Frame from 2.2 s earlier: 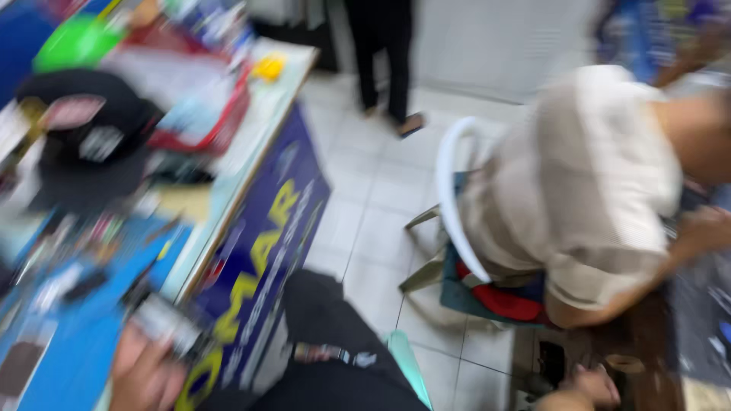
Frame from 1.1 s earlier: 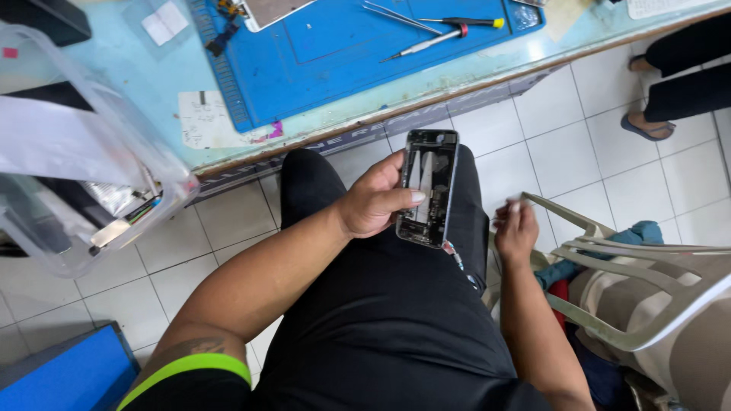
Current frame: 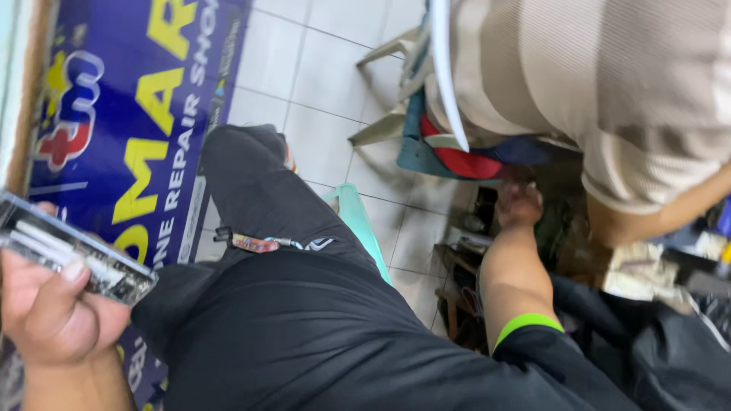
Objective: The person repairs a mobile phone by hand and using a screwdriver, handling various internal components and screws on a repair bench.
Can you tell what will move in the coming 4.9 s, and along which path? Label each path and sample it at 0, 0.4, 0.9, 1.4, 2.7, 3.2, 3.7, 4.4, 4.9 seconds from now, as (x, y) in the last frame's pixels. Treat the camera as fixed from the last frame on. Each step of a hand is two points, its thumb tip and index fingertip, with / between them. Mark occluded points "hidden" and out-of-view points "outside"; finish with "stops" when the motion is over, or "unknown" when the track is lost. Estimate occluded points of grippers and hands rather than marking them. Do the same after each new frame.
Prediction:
opened phone chassis: (71, 248) (70, 284) (42, 327) (154, 281) (212, 259) (208, 263) (209, 272) (234, 263) (238, 261)
SIM ejector pin on red string: hidden hidden hidden (311, 176) (264, 227) (272, 320) (353, 223) (312, 237) (264, 252)
left hand: (63, 282)/(47, 240) (59, 293)/(70, 295) (67, 338)/(31, 294) (158, 301)/(142, 252) (202, 270)/(218, 228) (198, 274)/(214, 229) (196, 283)/(220, 233) (216, 272)/(253, 226) (223, 272)/(255, 224)
right hand: (519, 185)/(525, 192) (560, 170)/(570, 177) (387, 181)/(388, 182) (329, 160)/(319, 162) (284, 232)/(257, 200) (288, 318)/(275, 318) (352, 227)/(338, 223) (350, 248)/(310, 236) (281, 280)/(262, 260)

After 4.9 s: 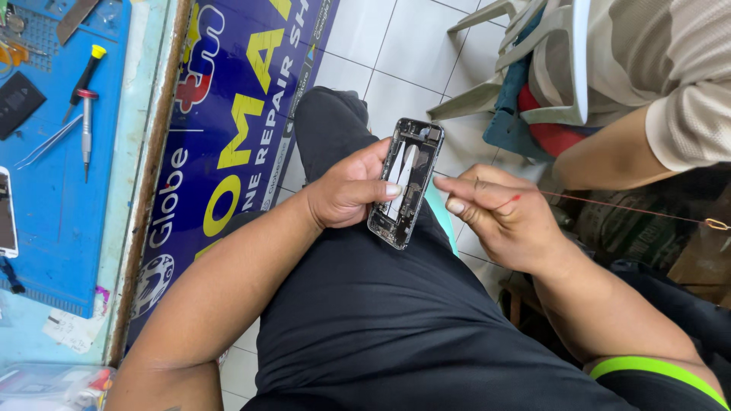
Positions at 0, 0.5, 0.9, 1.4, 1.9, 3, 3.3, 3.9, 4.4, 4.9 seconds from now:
opened phone chassis: (405, 183) (410, 182) (410, 181) (408, 184) (407, 182) (428, 170) (439, 157) (411, 169) (20, 280) outside
SIM ejector pin on red string: (440, 177) (447, 197) (445, 191) (442, 193) (442, 191) (466, 176) (479, 162) hidden hidden hidden
left hand: (398, 190)/(422, 150) (399, 190)/(420, 143) (399, 192)/(419, 143) (398, 195)/(417, 145) (399, 192)/(417, 143) (428, 181)/(433, 127) (443, 169)/(443, 116) (414, 185)/(411, 134) (38, 288)/outside outside
right hand: (450, 207)/(438, 184) (450, 202)/(451, 196) (453, 198)/(463, 197) (448, 204)/(456, 201) (450, 200)/(457, 198) (479, 179)/(496, 178) (493, 165)/(511, 165) (527, 150)/(528, 150) (426, 184)/(425, 184) outside

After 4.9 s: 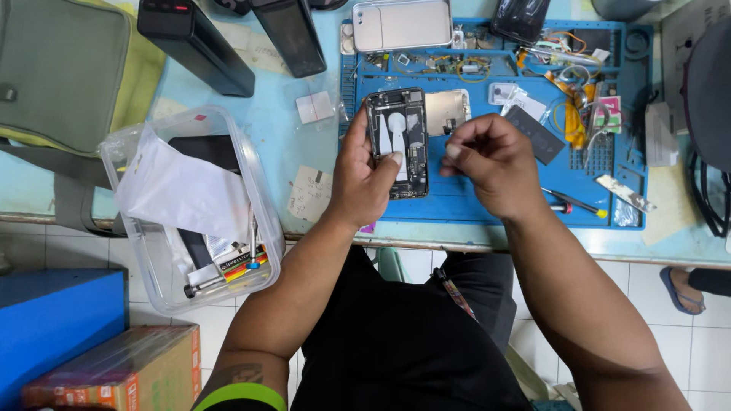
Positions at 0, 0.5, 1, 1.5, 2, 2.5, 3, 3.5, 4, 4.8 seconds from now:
opened phone chassis: (397, 144) (401, 141) (396, 135) (387, 135) (408, 143) (421, 168) (416, 166) (415, 165) (417, 165) (420, 169)
small SIM card tray: hidden hidden (435, 126) (464, 122) (456, 120) stops
left hand: (397, 156)/(374, 98) (396, 153)/(379, 95) (391, 147)/(375, 94) (382, 147)/(372, 91) (407, 156)/(390, 119) (403, 177)/(401, 137) (394, 177)/(398, 142) stops
right hand: (451, 148)/(456, 138) (430, 135)/(436, 121) (444, 125)/(449, 111) (476, 123)/(482, 109) (452, 173)/(454, 154) (468, 145)/(475, 130) (438, 184)/(439, 151) (438, 182)/(440, 154) stops

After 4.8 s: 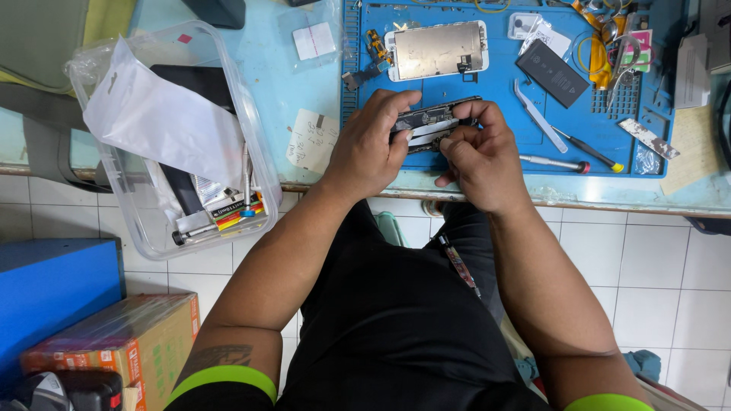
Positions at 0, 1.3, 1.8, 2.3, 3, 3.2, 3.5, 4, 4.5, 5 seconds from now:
right hand: (447, 141)/(456, 112) (441, 148)/(455, 115) (439, 146)/(453, 114) (450, 149)/(452, 113) (443, 158)/(451, 114) stops

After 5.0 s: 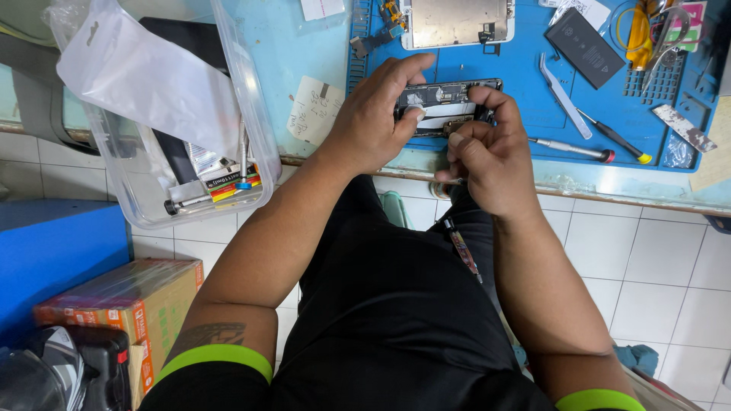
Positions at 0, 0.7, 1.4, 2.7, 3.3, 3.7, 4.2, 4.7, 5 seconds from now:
opened phone chassis: (448, 108) (441, 109) (444, 107) (444, 109) (450, 108) (453, 117) (450, 87) stops
left hand: (421, 114)/(430, 55) (413, 152)/(423, 62) (412, 143)/(424, 80) (412, 142)/(430, 76) (407, 145)/(425, 70) (415, 149)/(442, 76) (346, 223)/(346, 206) (345, 230)/(347, 232) (369, 214)/(369, 217)
right hand: (456, 137)/(472, 96) (459, 137)/(468, 92) (470, 137)/(475, 100) (465, 138)/(473, 103) (471, 137)/(475, 99) (504, 165)/(505, 155) (539, 246)/(537, 241) (512, 216)/(511, 205) (514, 217)/(512, 199)

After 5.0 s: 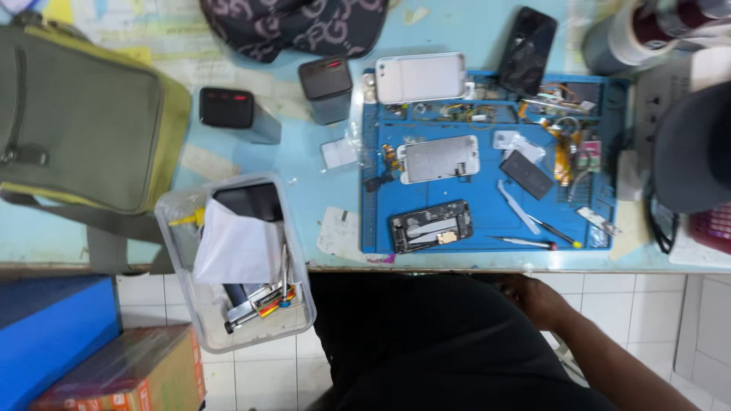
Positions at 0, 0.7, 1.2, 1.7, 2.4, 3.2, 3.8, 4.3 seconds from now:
silver screwdriver with red cap: (525, 242) (525, 242) (551, 212) (472, 227) (450, 239) (450, 243) (448, 245) (438, 237)
left hand: (373, 311)/(372, 310) (345, 345)/(339, 334) (407, 274)/(398, 232) (409, 277)/(395, 234) (404, 273)/(393, 233) stops
right hand: (502, 301)/(496, 283) (574, 273)/(578, 268) (547, 235)/(560, 234) (456, 249)/(496, 231) (428, 256)/(456, 248) (426, 260)/(454, 251) (427, 261)/(450, 256) (410, 260)/(428, 244)

